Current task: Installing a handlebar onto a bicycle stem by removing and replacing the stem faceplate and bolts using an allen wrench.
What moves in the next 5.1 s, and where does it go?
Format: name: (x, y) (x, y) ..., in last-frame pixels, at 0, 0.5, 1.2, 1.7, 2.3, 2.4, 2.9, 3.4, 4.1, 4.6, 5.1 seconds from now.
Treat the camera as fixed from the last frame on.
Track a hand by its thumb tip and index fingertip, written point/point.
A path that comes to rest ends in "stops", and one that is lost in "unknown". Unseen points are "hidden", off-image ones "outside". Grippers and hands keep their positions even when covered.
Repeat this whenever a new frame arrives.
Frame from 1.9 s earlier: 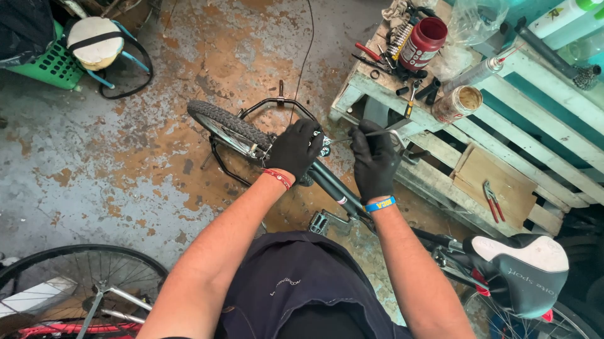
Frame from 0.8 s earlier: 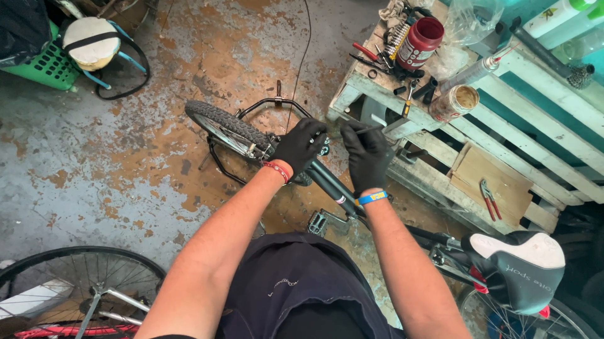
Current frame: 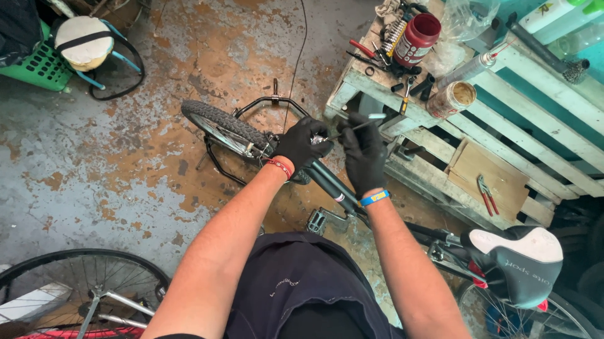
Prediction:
L-shaped metal allen wrench: (361, 125) (382, 146) (363, 158) (372, 146) (369, 148) (370, 146) (368, 146) (375, 148) (348, 141) (337, 139) (331, 138)
left hand: (333, 141)/(327, 134) (332, 141)/(328, 137) (333, 140)/(328, 134) (335, 140)/(330, 133) (333, 142)/(330, 133) (333, 140)/(330, 131) (333, 139)/(328, 131) (334, 140)/(329, 133) (334, 140)/(329, 133) (334, 153)/(327, 126) (328, 154)/(318, 128)
right hand: (347, 127)/(352, 114) (360, 139)/(362, 134) (338, 145)/(344, 141) (349, 144)/(350, 136) (353, 143)/(359, 130) (348, 145)/(360, 127) (344, 146)/(351, 130) (353, 142)/(353, 134) (323, 152)/(328, 141) (315, 148)/(320, 134) (313, 156)/(320, 132)

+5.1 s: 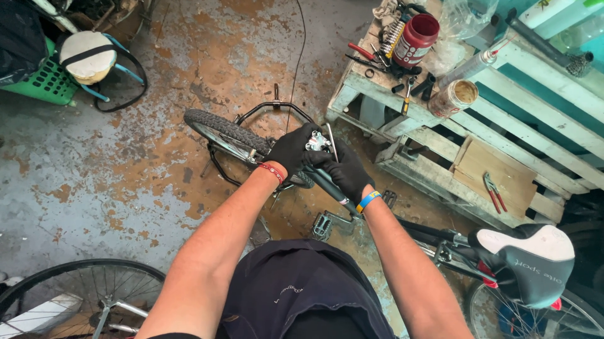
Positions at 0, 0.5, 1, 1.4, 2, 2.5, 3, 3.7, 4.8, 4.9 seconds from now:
L-shaped metal allen wrench: (332, 142) (339, 138) (314, 128) (271, 143) (297, 163) (259, 219) (249, 201) (264, 195) (242, 268) (250, 271)
silver stem faceplate with bolts: (318, 142) (320, 137) (293, 135) (246, 147) (254, 197) (250, 242) (242, 225) (251, 222) (212, 278) (217, 280)
black riser handlebar: (220, 171) (220, 171) (220, 171) (220, 171) (220, 171) (220, 171) (220, 171) (232, 184) (192, 235) (196, 229)
left hand: (330, 158)/(319, 132) (333, 146)/(322, 129) (286, 120)/(296, 113) (261, 147)/(259, 132) (261, 190)/(256, 178) (245, 230)/(245, 228) (240, 216)/(240, 216) (245, 213)/(248, 214) (204, 265)/(207, 252) (207, 269)/(212, 248)
right hand: (315, 160)/(321, 137) (321, 148)/(325, 134) (292, 146)/(300, 126) (254, 168)/(261, 141) (280, 182)/(277, 167) (253, 231)/(252, 225) (246, 207)/(245, 207) (265, 197)/(266, 191) (236, 268)/(236, 265) (245, 277)/(243, 272)

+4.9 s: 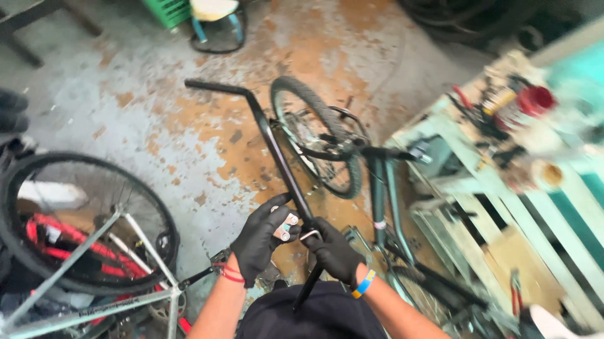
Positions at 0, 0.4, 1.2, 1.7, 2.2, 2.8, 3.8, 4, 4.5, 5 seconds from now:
L-shaped metal allen wrench: (311, 234) (416, 289) (434, 231) (420, 248) (505, 228) (563, 172) hidden hidden outside outside
silver stem faceplate with bolts: (285, 224) (408, 247) (417, 206) (445, 221) (471, 209) (466, 181) (479, 179) (488, 183) (442, 236) (406, 291)
black riser handlebar: (285, 171) (433, 182) (442, 191) (468, 193) (471, 200) (459, 168) (474, 162) (482, 167) (446, 218) (424, 272)
red plastic jar with white label: (525, 106) (525, 106) (525, 106) (525, 106) (525, 106) (525, 106) (538, 105) (574, 95) outside outside
left hand: (285, 209)/(290, 195) (429, 235)/(441, 229) (432, 188)/(433, 189) (475, 205)/(473, 211) (494, 198)/(485, 203) (476, 172)/(474, 177) (493, 172)/(488, 178) (503, 174)/(499, 183) (435, 234)/(461, 226) (429, 307)/(423, 316)
right hand: (304, 237)/(302, 233) (406, 291)/(409, 244) (425, 231)/(425, 228) (406, 240)/(418, 237) (525, 208)/(499, 208) (566, 126)/(550, 121) (551, 98)/(572, 89) (591, 92)/outside outside outside

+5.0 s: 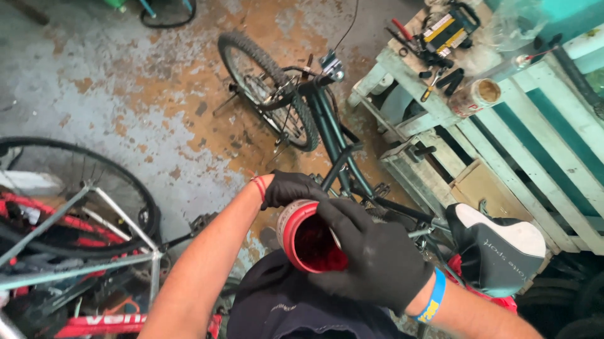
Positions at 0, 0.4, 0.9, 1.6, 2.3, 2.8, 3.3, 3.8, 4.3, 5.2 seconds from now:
L-shaped metal allen wrench: (413, 201) (310, 299) (254, 332) hidden hidden hidden hidden hidden hidden hidden
silver stem faceplate with bolts: (314, 194) (279, 240) (235, 265) hidden hidden hidden hidden hidden hidden hidden
black riser handlebar: (331, 177) (321, 214) (267, 226) (285, 191) (286, 186) (302, 178) (292, 183) (290, 182) (286, 174) (284, 171)
red plastic jar with white label: (311, 235) (291, 284) (241, 318) (298, 252) (305, 245) (308, 240) (307, 245) (293, 255) (292, 247) (288, 241)
left hand: (330, 202)/(325, 211) (312, 241)/(311, 245) (265, 258)/(252, 262) (285, 229)/(280, 226) (300, 231)/(284, 213) (303, 219)/(289, 204) (296, 216)/(290, 213) (292, 218)/(290, 219) (299, 208)/(293, 210) (295, 201)/(289, 201)
right hand: (311, 275)/(321, 203) (286, 334)/(293, 261) outside/(225, 298) (308, 244)/(295, 241) (311, 270)/(298, 261) (306, 277)/(289, 263) (303, 265)/(275, 258) (342, 61)/(348, 47) (347, 77)/(345, 44) (337, 73)/(332, 41)

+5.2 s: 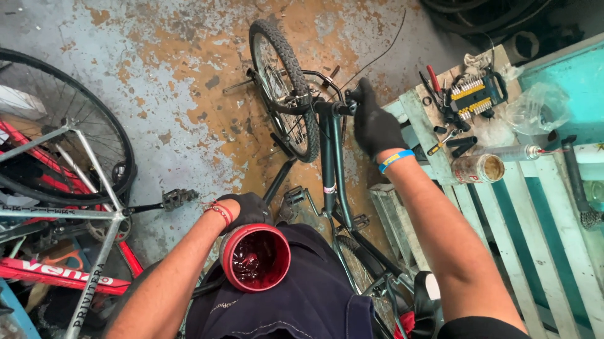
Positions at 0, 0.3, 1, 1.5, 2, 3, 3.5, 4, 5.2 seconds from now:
L-shaped metal allen wrench: hidden hidden hidden hidden hidden hidden (314, 265) (353, 278) hidden
black riser handlebar: (274, 187) (276, 187) (277, 189) (276, 189) (277, 191) (277, 189) (285, 190) (273, 210) (280, 219)
red plastic jar with white label: (255, 256) (255, 256) (257, 256) (256, 257) (257, 259) (259, 256) (263, 255) (241, 279) (224, 328)
left hand: (275, 223)/(269, 218) (276, 223)/(270, 219) (276, 225)/(270, 220) (277, 226)/(271, 222) (276, 224)/(272, 220) (272, 230)/(271, 222) (278, 224)/(274, 219) (251, 248)/(253, 237) (276, 242)/(266, 235)
right hand: (358, 112)/(364, 79) (370, 98)/(378, 66) (377, 119)/(384, 84) (363, 127)/(369, 87) (353, 130)/(353, 102) (346, 147)/(343, 113) (295, 289)/(274, 233) (306, 329)/(240, 320) (241, 338)/(242, 259)

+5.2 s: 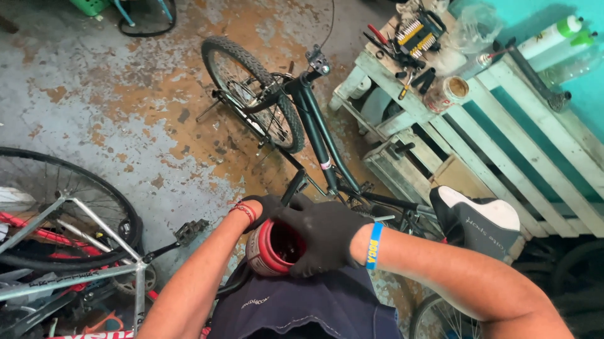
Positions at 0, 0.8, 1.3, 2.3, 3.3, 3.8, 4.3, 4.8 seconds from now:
L-shaped metal allen wrench: hidden hidden hidden hidden hidden (439, 59) (351, 130) (328, 148)
silver stem faceplate with bolts: hidden (220, 260) (359, 118) (421, 32) (422, 35) (419, 41) (302, 132) (284, 140)
black riser handlebar: (290, 192) (259, 225) (357, 108) (420, 20) (420, 24) (421, 24) (349, 97) (328, 112)
red plastic jar with white label: (276, 247) (431, 143) (426, 75) (449, 20) (445, 20) stops
left hand: (294, 213)/(282, 211) (234, 280)/(239, 278) (371, 120)/(364, 121) (432, 30)/(427, 39) (430, 33)/(429, 41) (438, 40)/(432, 43) (324, 111)/(324, 112) (301, 120)/(303, 123)
right hand: (293, 273)/(269, 213) (440, 169)/(463, 114) (429, 85)/(450, 52) (451, 15)/(466, 7) outside (431, 7)/(413, 18) (369, 55)/(353, 64) (356, 67)/(340, 75)

